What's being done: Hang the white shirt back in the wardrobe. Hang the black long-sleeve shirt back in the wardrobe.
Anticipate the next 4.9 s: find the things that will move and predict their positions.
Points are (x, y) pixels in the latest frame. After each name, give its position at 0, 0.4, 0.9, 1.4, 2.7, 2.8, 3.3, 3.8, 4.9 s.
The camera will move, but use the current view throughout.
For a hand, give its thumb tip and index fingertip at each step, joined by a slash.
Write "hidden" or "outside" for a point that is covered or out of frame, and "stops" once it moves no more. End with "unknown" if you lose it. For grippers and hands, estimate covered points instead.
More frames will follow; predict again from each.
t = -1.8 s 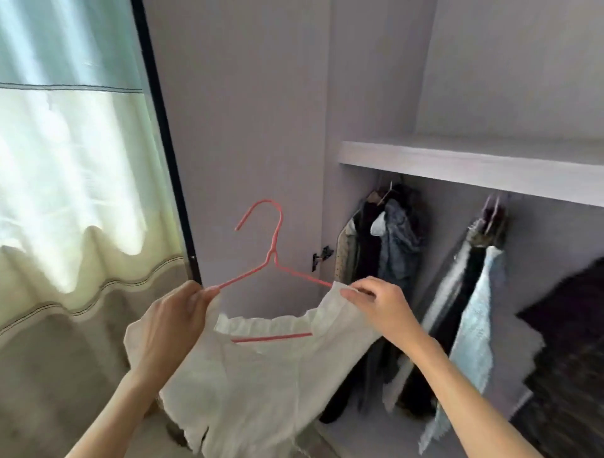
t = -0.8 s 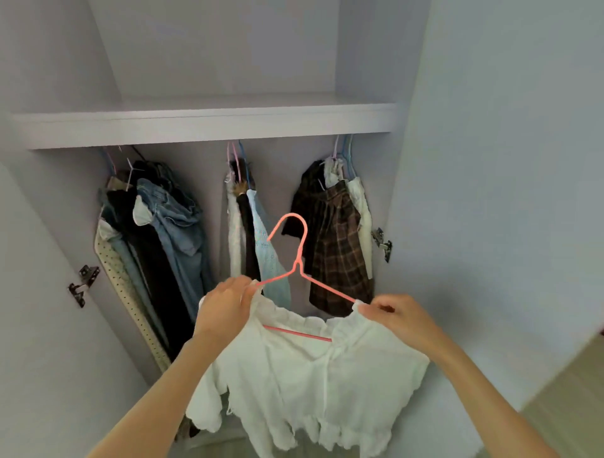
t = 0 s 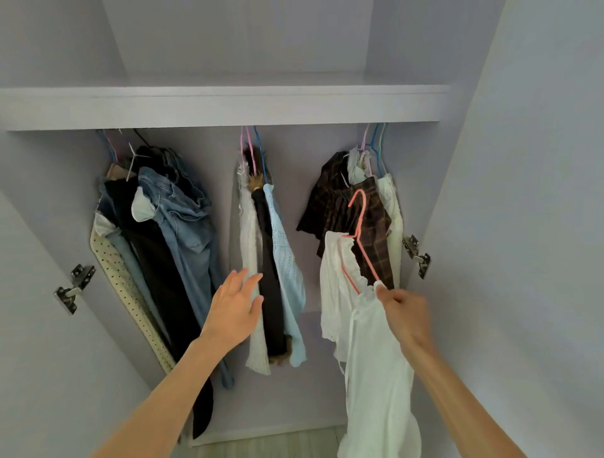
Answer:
white shirt on a coral hanger: (373, 359) (337, 295) (324, 258) (329, 243) (336, 249) (333, 260) stops
left hand: (258, 292)/(257, 267) (274, 227)/(272, 207) (268, 208)/(262, 188) (269, 208)/(261, 190) (263, 210)/(254, 188) (259, 215)/(249, 193) (133, 367)/(99, 350) unknown
right hand: (378, 282)/(384, 311) (348, 232)/(358, 249) (343, 186)/(348, 204) (350, 169)/(350, 188) (344, 185)/(355, 174) (326, 190)/(335, 182) (186, 327)/(180, 302) outside unknown

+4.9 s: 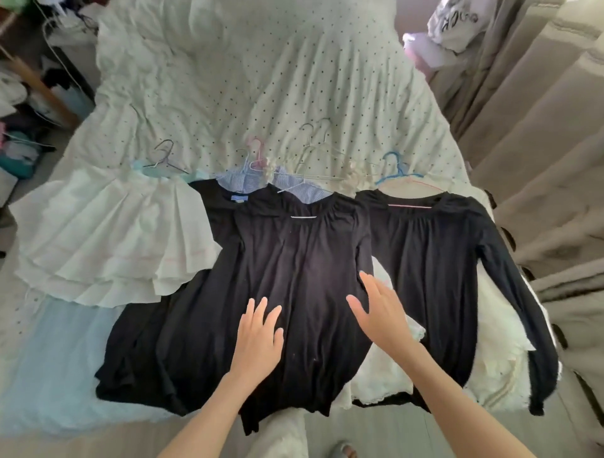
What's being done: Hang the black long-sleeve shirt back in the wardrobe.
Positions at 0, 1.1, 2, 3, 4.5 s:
black long-sleeve shirt on a white hanger: (297, 302) (305, 273) (477, 358) hidden hidden
left hand: (279, 323)/(278, 299) (264, 246)/(262, 227) (520, 223)/(473, 225) unknown
right hand: (349, 294)/(362, 269) (333, 191)/(339, 192) outside unknown

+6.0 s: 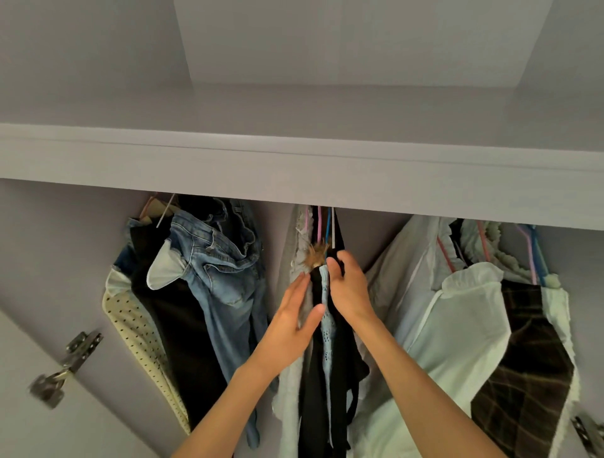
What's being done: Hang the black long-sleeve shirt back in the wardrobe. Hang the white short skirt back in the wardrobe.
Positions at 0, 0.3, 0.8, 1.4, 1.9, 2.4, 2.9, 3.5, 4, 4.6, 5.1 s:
black long-sleeve shirt on a white hanger: (346, 364) (341, 360) (339, 301) stops
left hand: (324, 305)/(308, 271) (319, 307)/(310, 271) (204, 380)/(186, 332) unknown
right hand: (330, 258)/(328, 261) (324, 266)/(331, 260) (231, 350)/(235, 317) unknown

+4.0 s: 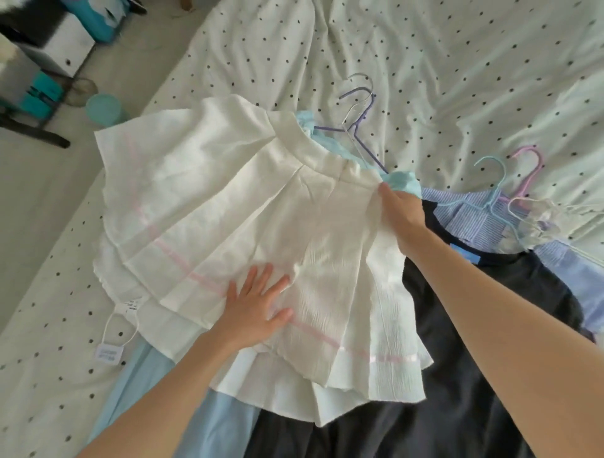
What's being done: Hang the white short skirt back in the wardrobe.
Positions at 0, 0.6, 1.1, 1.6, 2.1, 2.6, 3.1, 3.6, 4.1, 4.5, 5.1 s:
white pleated short skirt on a hanger: (269, 246) outside hidden hidden hidden hidden hidden hidden hidden hidden hidden
left hand: (295, 307)/(288, 271) (399, 254)/(442, 169) unknown
right hand: (383, 186)/(375, 199) outside unknown

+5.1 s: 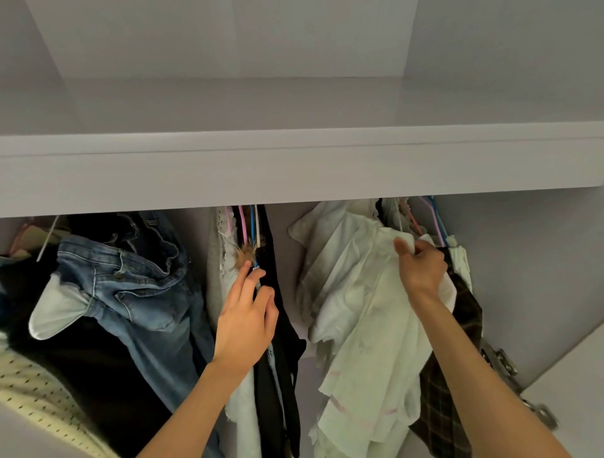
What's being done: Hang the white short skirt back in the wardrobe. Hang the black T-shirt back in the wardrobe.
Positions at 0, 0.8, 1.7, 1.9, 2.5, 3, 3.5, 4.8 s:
white pleated short skirt on a hanger: (376, 330) (364, 318) stops
left hand: (270, 296)/(269, 299) (243, 363)/(249, 320) unknown
right hand: (403, 236)/(404, 246) (282, 333)/(294, 299) unknown

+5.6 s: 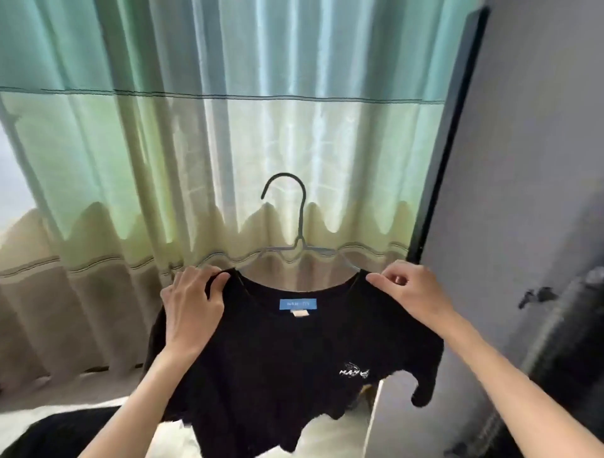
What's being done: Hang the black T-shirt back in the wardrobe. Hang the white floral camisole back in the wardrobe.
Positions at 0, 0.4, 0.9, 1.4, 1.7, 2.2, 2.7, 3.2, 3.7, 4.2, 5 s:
black T-shirt with a butterfly logo on a blue hanger: (288, 368) (427, 390) outside outside outside outside outside outside outside outside hidden
left hand: (223, 276)/(221, 275) (384, 279)/(383, 282) (584, 388)/(597, 382) outside outside outside outside outside outside outside outside/(231, 440)
right hand: (365, 277)/(379, 293) (541, 347)/(557, 377) outside outside outside outside outside outside outside outside (308, 427)/(303, 379)

